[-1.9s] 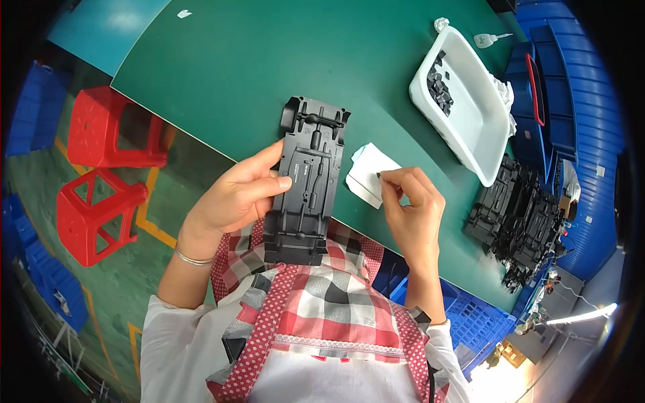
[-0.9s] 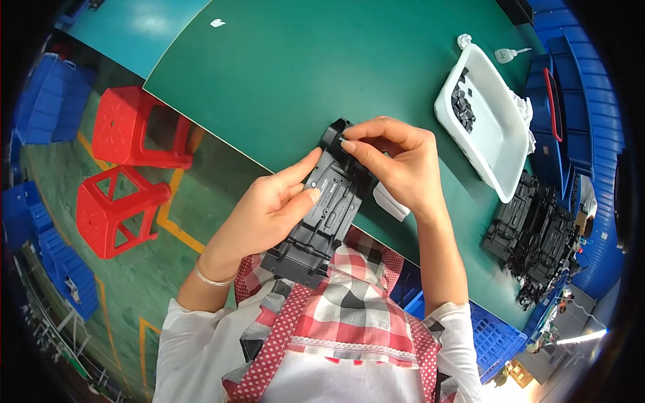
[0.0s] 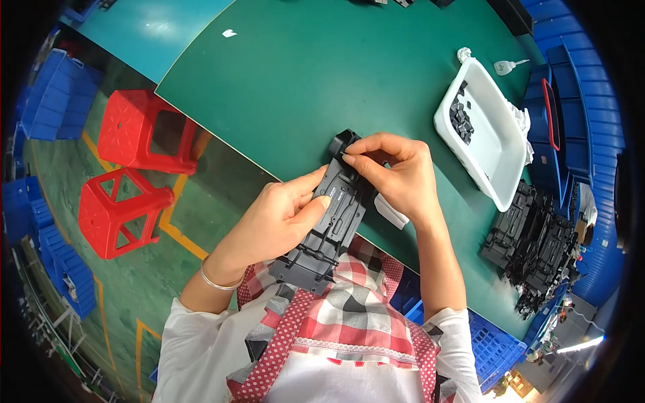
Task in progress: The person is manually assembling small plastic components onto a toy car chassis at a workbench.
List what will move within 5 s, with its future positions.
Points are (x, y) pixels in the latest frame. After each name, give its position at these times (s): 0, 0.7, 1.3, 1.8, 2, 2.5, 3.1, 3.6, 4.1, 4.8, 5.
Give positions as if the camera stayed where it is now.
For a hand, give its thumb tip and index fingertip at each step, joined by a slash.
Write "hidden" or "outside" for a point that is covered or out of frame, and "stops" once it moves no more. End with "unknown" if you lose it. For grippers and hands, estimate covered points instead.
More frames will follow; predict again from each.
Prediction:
black toy car chassis: (330, 214) (332, 213) (332, 216) (331, 218) (335, 217) (325, 204) (321, 199) (336, 203) stops
small black plastic piece: hidden hidden hidden hidden hidden hidden hidden (491, 129) (481, 158) (406, 199) (402, 199)
right hand: (352, 156)/(350, 149) (354, 160)/(351, 153) (353, 164)/(352, 155) (354, 159)/(358, 154) (352, 158)/(356, 155) (466, 121)/(467, 116) (476, 121)/(477, 126) (495, 125)/(488, 131) (490, 151)/(481, 157) (413, 205)/(412, 199) (412, 205)/(411, 201)

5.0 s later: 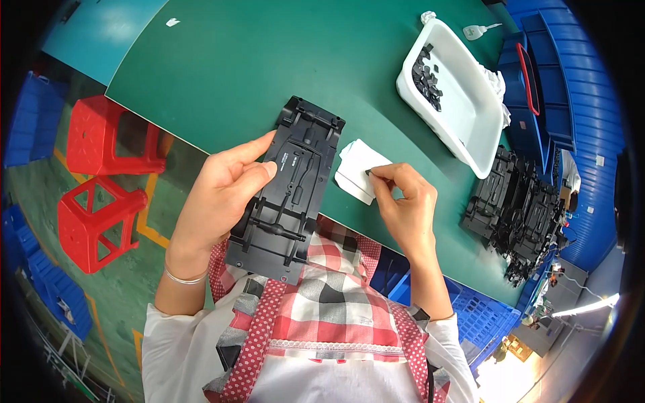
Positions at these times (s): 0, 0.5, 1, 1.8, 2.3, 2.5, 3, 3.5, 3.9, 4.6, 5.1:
small black plastic piece: (368, 172) (369, 173) (373, 170) (375, 162) (386, 156) (390, 157) (347, 143) (340, 144) stops
left hand: (273, 163)/(288, 135) (275, 162)/(291, 132) (276, 166)/(289, 135) (279, 170)/(279, 132) (275, 174)/(275, 133) (275, 174)/(274, 134) (279, 177)/(277, 134) stops
right hand: (379, 178)/(378, 173) (379, 180)/(377, 174) (384, 177)/(381, 171) (384, 162)/(383, 155) (396, 156)/(388, 145) (400, 159)/(391, 148) (352, 151)/(350, 138) (345, 153)/(342, 142) stops

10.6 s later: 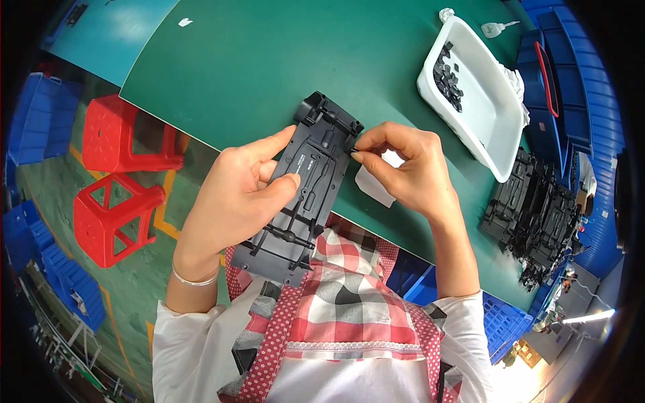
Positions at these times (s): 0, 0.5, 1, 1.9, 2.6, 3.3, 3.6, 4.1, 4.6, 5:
black toy car chassis: (301, 187) (304, 187) (305, 186) (423, 151) (335, 199) (516, 184) (551, 215) (555, 229) stops
black toy car chassis: hidden hidden hidden outside outside outside outside (297, 3) (294, 31) (295, 42)
left hand: (292, 178)/(290, 131) (294, 178)/(291, 131) (295, 179)/(294, 131) (339, 207)/(334, 126) (354, 208)/(353, 203) (495, 198)/(485, 167) outside (296, 14)/outside (290, 16)/(275, 3) (281, 54)/(319, 46)
right hand: (362, 156)/(363, 146) (359, 159)/(362, 152) (357, 160)/(361, 151) (440, 188)/(438, 193) (393, 193)/(406, 179) (492, 221)/(509, 202) (557, 222)/(569, 222) (474, 110)/(477, 100) (457, 96)/(461, 88) (468, 103)/(472, 103)

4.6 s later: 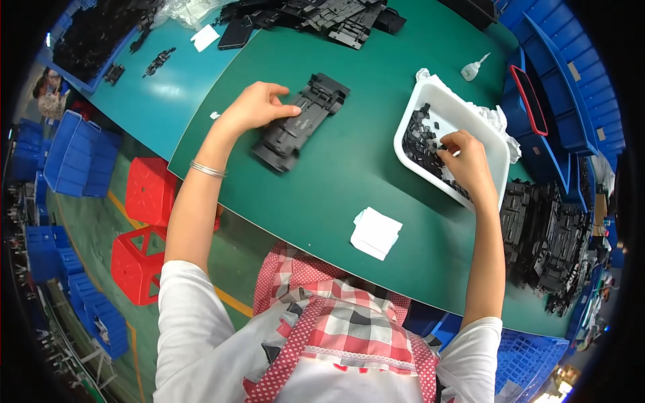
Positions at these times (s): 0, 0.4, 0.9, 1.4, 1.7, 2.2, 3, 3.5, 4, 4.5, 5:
black toy car chassis: (301, 121) (299, 136) (244, 147) (305, 238) (313, 246) (310, 244) (313, 244) (310, 249) stops
small black plastic piece: hidden hidden (445, 153) (395, 227) (382, 232) (382, 231) (384, 232) (322, 203) (320, 204) stops
left hand: (297, 109)/(285, 95) (292, 144)/(319, 135) (247, 151)/(244, 129) (303, 222)/(309, 210) (311, 237)/(317, 222) (306, 234)/(313, 216) (307, 241)/(320, 217) (311, 248)/(323, 232) stops
right hand: (444, 153)/(447, 144) (454, 156)/(458, 155) (451, 160)/(444, 145) (401, 232)/(399, 226) (392, 236)/(390, 231) (391, 236)/(389, 233) (392, 235)/(390, 232) (329, 211)/(325, 200) (328, 210)/(322, 203) stops

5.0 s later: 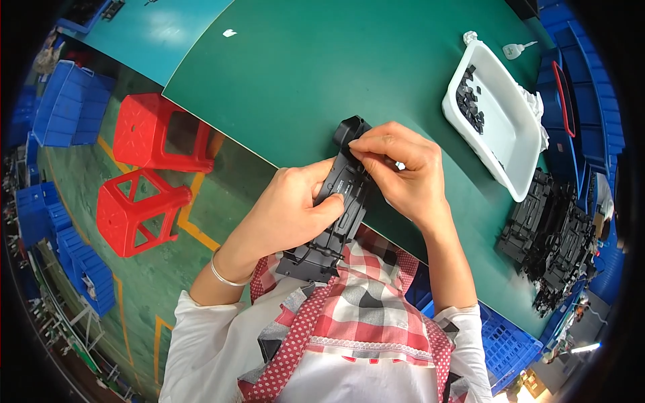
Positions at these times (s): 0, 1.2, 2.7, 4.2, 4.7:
small black plastic piece: hidden hidden (455, 186) (411, 191) (414, 191)
left hand: (333, 199)/(348, 182) (342, 186)/(361, 175) (338, 187)/(357, 176) stops
right hand: (363, 154)/(355, 144) (452, 115)/(450, 107) (457, 190)/(459, 190) (422, 199)/(419, 191) (424, 199)/(420, 192)

